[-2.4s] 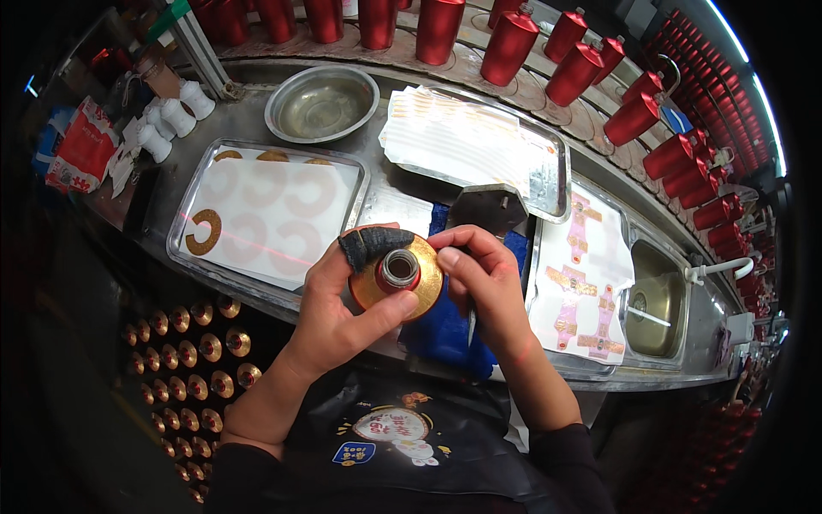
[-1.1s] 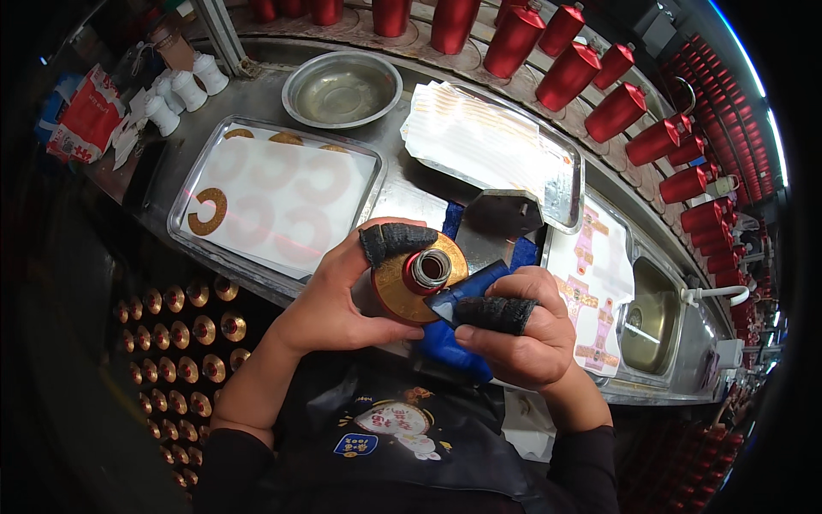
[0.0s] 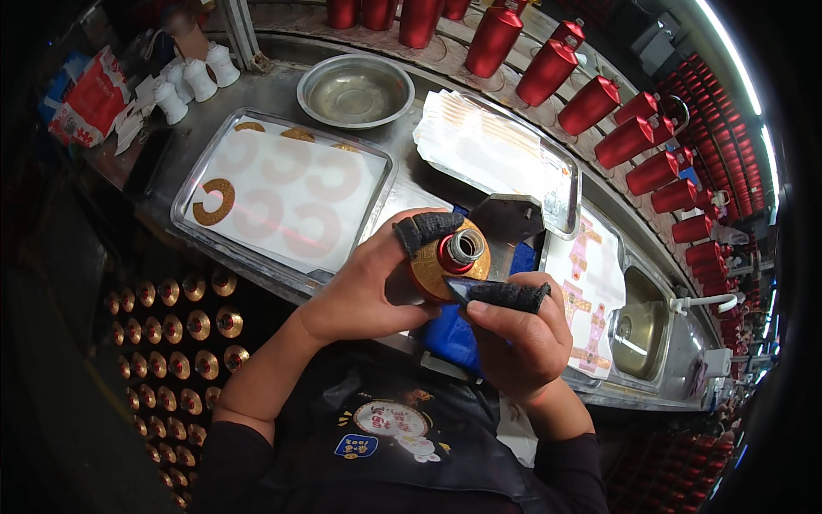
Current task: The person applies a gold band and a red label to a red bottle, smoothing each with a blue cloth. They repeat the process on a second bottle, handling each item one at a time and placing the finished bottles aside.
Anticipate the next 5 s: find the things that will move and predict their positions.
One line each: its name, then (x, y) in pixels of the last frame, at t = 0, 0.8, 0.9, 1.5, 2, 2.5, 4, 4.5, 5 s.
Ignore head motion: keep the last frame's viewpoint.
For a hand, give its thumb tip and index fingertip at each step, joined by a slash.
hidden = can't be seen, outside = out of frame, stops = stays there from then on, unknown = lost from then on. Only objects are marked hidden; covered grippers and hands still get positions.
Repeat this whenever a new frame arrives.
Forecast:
red bottle with gold shoulder: (448, 266) (447, 266) (446, 267) (455, 267) (457, 262) (465, 258) (450, 256) (444, 262) (455, 261)
small black scraper: (478, 292) (478, 293) (480, 292) (433, 328) (495, 282) (504, 217) (504, 244) (474, 286) (457, 329)
left hand: (443, 312)/(443, 219) (462, 315)/(449, 230) (461, 309)/(438, 222) (453, 293)/(425, 232) (442, 308)/(427, 234) (421, 329)/(431, 221) (443, 319)/(445, 232) (462, 289)/(423, 224) (455, 294)/(429, 213)
right hand: (471, 312)/(471, 302) (463, 314)/(474, 308) (466, 314)/(473, 306) (437, 343)/(438, 326) (474, 288)/(493, 268) (490, 221)/(503, 202) (493, 256)/(499, 237) (469, 313)/(461, 305) (455, 341)/(456, 327)

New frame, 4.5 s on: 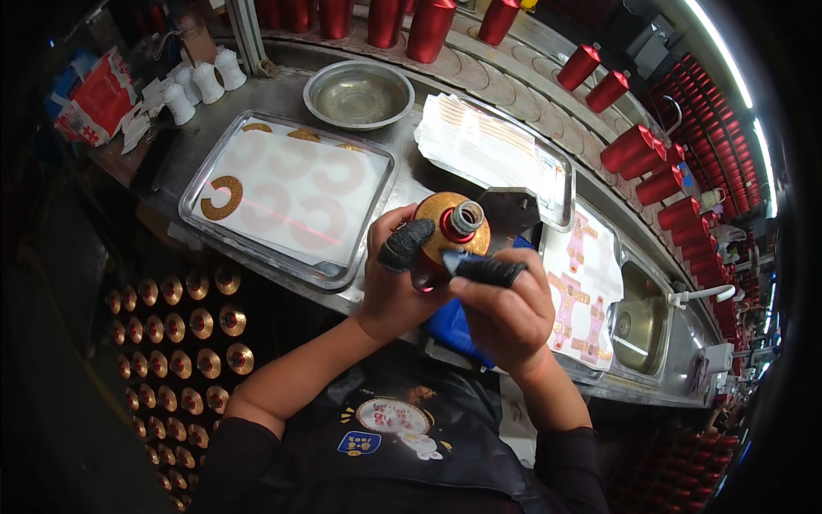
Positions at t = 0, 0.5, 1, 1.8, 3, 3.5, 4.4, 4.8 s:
red bottle with gold shoulder: (444, 242) (454, 241) (518, 292) (525, 264) (525, 274) (525, 274) (512, 275) (515, 276)
small black scraper: (473, 267) (458, 309) hidden hidden (616, 288) (586, 331) (529, 393) (525, 389)
thin gold band strip: hidden hidden hidden hidden (598, 215) (486, 338) (500, 341) (495, 338)
left hand: (462, 278)/(423, 215) (455, 284)/(428, 204) (530, 296)/(483, 241) (487, 249)/(454, 203) (591, 201)/(594, 171) (463, 327)/(456, 317) (480, 333)/(462, 259) (475, 328)/(458, 254)
right hand: (469, 296)/(461, 284) (456, 323)/(457, 307) (485, 355)/(517, 297) (501, 327)/(521, 278) (597, 236)/(591, 235) (509, 350)/(512, 353) (521, 348)/(521, 354) (518, 346)/(518, 352)

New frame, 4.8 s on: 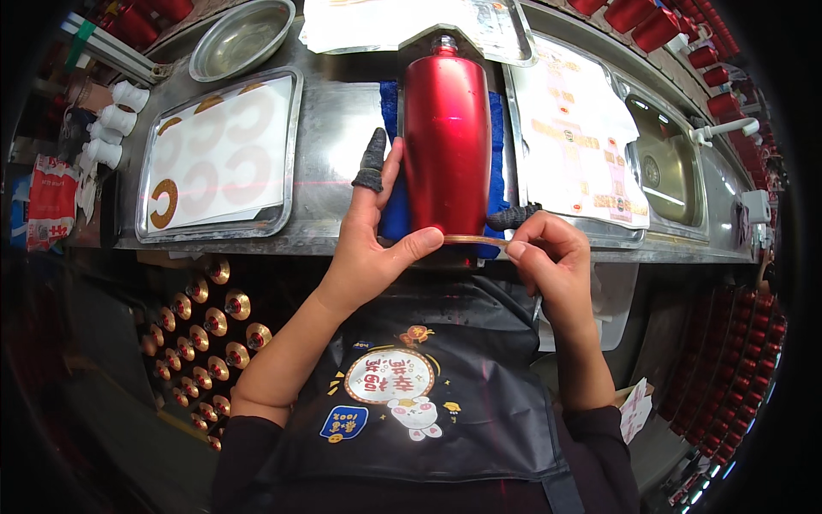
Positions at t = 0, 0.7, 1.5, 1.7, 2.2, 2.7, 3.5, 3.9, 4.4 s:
small black scraper: (537, 306) (537, 308) (529, 309) (530, 309) (529, 310) (525, 310) (523, 306) (519, 299) (506, 299)
thin gold band strip: (474, 240) (478, 243) (461, 244) (466, 243) (467, 245) (458, 244) (462, 243) (471, 240) (459, 242)
left hand: (437, 233)/(389, 142) (445, 240)/(392, 148) (420, 230)/(383, 147) (431, 238)/(388, 149) (435, 237)/(393, 148) (408, 225)/(381, 157) (407, 271)/(412, 245) (410, 266)/(424, 243) (445, 239)/(467, 186)
right hand: (514, 244)/(517, 252) (515, 247)/(519, 256) (505, 247)/(509, 257) (507, 247)/(510, 256) (506, 249)/(509, 257) (502, 253)/(507, 260) (500, 246)/(508, 253) (497, 244)/(505, 248) (484, 244)/(490, 245)

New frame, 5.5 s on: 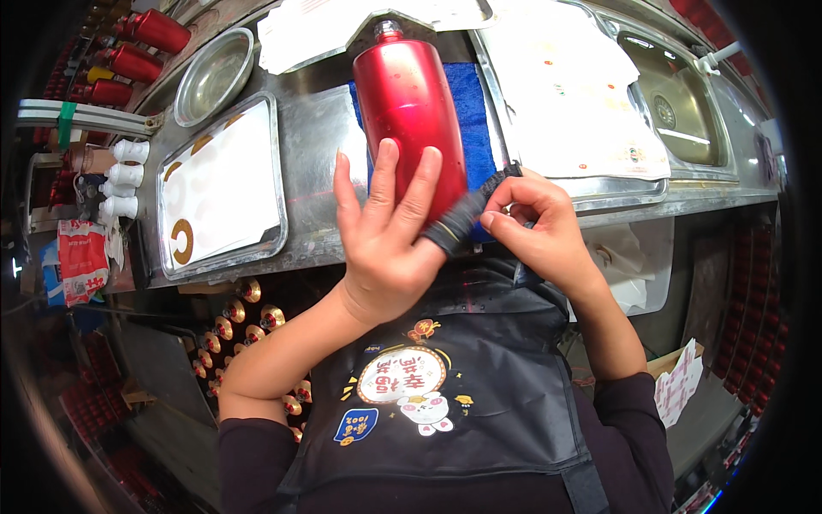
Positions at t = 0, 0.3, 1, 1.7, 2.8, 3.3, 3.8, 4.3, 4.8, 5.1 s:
small black scraper: (521, 272) (527, 287) (535, 278) (543, 292) (535, 287) (537, 276) (524, 287) (543, 286) (522, 289) (535, 297)
thin gold band strip: (441, 232) (437, 233) (468, 225) (447, 234) (441, 234) (459, 229) (432, 235) (451, 235) (435, 237) (438, 240)
left hand: (440, 238)/(443, 214) (418, 254)/(390, 192) (426, 254)/(435, 233) (406, 271)/(392, 234) (405, 265)/(390, 224) (412, 256)/(427, 238) (419, 247)/(397, 193) (405, 264)/(411, 238) (422, 240)/(396, 185) (404, 268)/(383, 226)
right hand: (486, 221)/(495, 222) (486, 234)/(492, 232) (493, 223)/(503, 222) (504, 236)/(509, 232) (492, 232)/(502, 230) (495, 224)/(506, 225) (483, 238)/(490, 233) (503, 234)/(511, 235) (478, 238)/(484, 235) (488, 238)/(496, 237)

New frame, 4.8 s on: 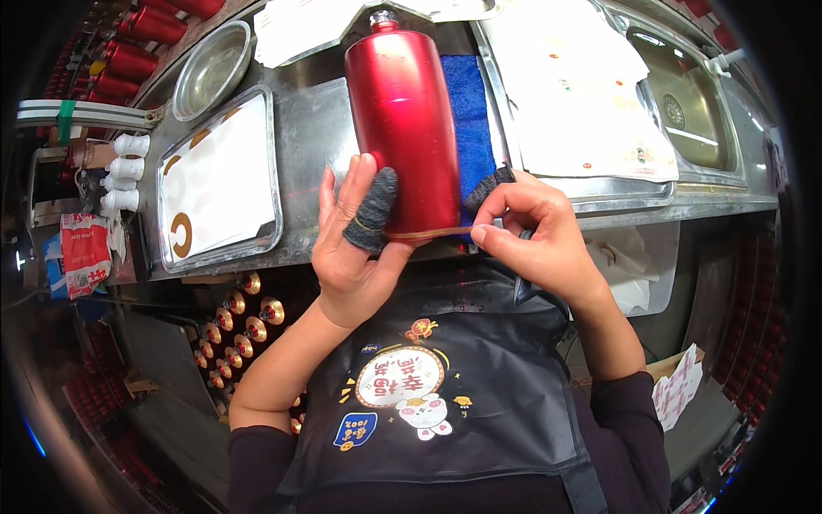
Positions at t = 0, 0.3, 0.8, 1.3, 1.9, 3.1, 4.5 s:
small black scraper: (524, 289) (537, 298) (526, 283) (519, 303) (519, 287) (465, 297) (467, 296)
thin gold band strip: (434, 233) (438, 236) (432, 238) (427, 239) (447, 232) hidden (402, 239)
left hand: (421, 236)/(394, 178) (403, 265)/(381, 221) (430, 246)/(453, 220) (400, 270)/(377, 222) (403, 252)/(419, 232) (411, 239)/(372, 165) (423, 242)/(373, 178)
right hand: (479, 235)/(486, 232) (490, 236)/(498, 235) (482, 227)/(490, 227) (471, 243)/(479, 241) (479, 230)/(484, 230) (438, 231)/(467, 200) (452, 226)/(452, 205)

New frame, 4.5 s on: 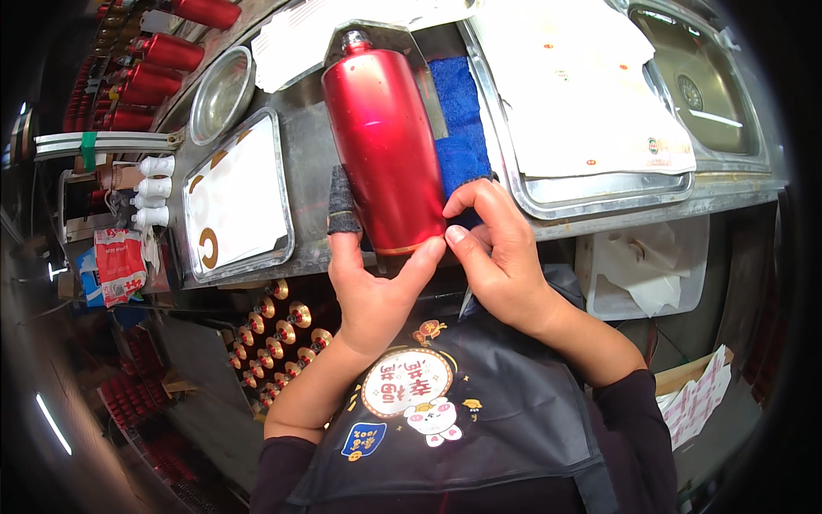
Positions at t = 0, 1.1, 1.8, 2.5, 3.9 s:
red bottle with gold shoulder: (385, 146) (381, 129) (374, 151) (369, 150) (381, 148)
small black scraper: (469, 303) hidden (466, 239) (401, 249) (384, 273)
thin gold band strip: (405, 248) hidden (402, 242) (383, 246) (403, 244)
left hand: (427, 250)/(375, 190) (414, 246)/(416, 222) (412, 227)/(351, 160) (403, 235)/(292, 173) (414, 237)/(362, 169)
right hand: (452, 233)/(451, 212) (444, 216)/(441, 194) (468, 274)/(453, 252) (441, 280)/(393, 264) (403, 303)/(385, 289)

